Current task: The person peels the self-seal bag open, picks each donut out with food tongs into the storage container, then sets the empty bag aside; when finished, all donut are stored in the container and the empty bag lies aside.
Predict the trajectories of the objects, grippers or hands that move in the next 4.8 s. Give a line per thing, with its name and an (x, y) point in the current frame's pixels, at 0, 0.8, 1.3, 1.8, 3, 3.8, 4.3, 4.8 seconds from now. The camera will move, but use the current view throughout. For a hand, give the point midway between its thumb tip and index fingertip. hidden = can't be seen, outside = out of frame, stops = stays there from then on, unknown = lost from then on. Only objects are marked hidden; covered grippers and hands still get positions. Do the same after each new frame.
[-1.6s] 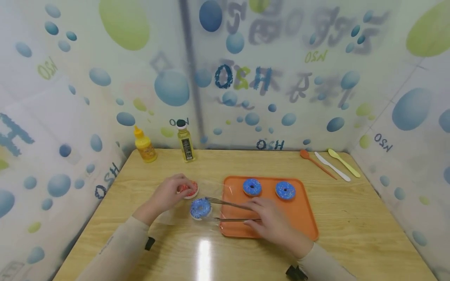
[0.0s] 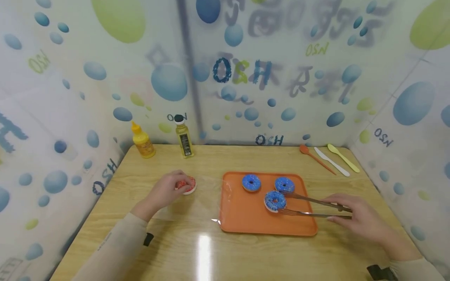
metal food tongs: (316, 208) (328, 214) (332, 211) (308, 204) (240, 200) (220, 194) (214, 192) (215, 193)
blue sprinkled donut: (275, 201) (286, 209) stops
right hand: (320, 211) (334, 216) (336, 212) (312, 207) (242, 203) (223, 197) (216, 194) (217, 195)

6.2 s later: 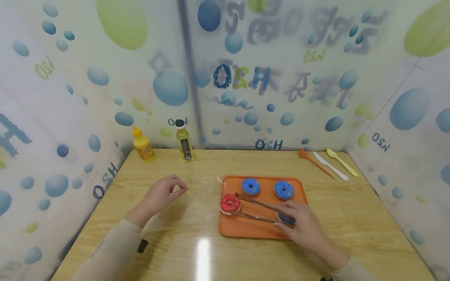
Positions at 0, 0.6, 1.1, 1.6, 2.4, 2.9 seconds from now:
metal food tongs: (265, 212) (281, 218) (286, 222) (294, 215) (336, 199) (339, 203)
red sprinkled donut: (230, 205) (244, 209) (249, 213) stops
left hand: (182, 191) (181, 191) (180, 192) (179, 193) (173, 196) (173, 197)
right hand: (268, 217) (284, 222) (290, 226) (298, 221) (341, 209) (345, 211)

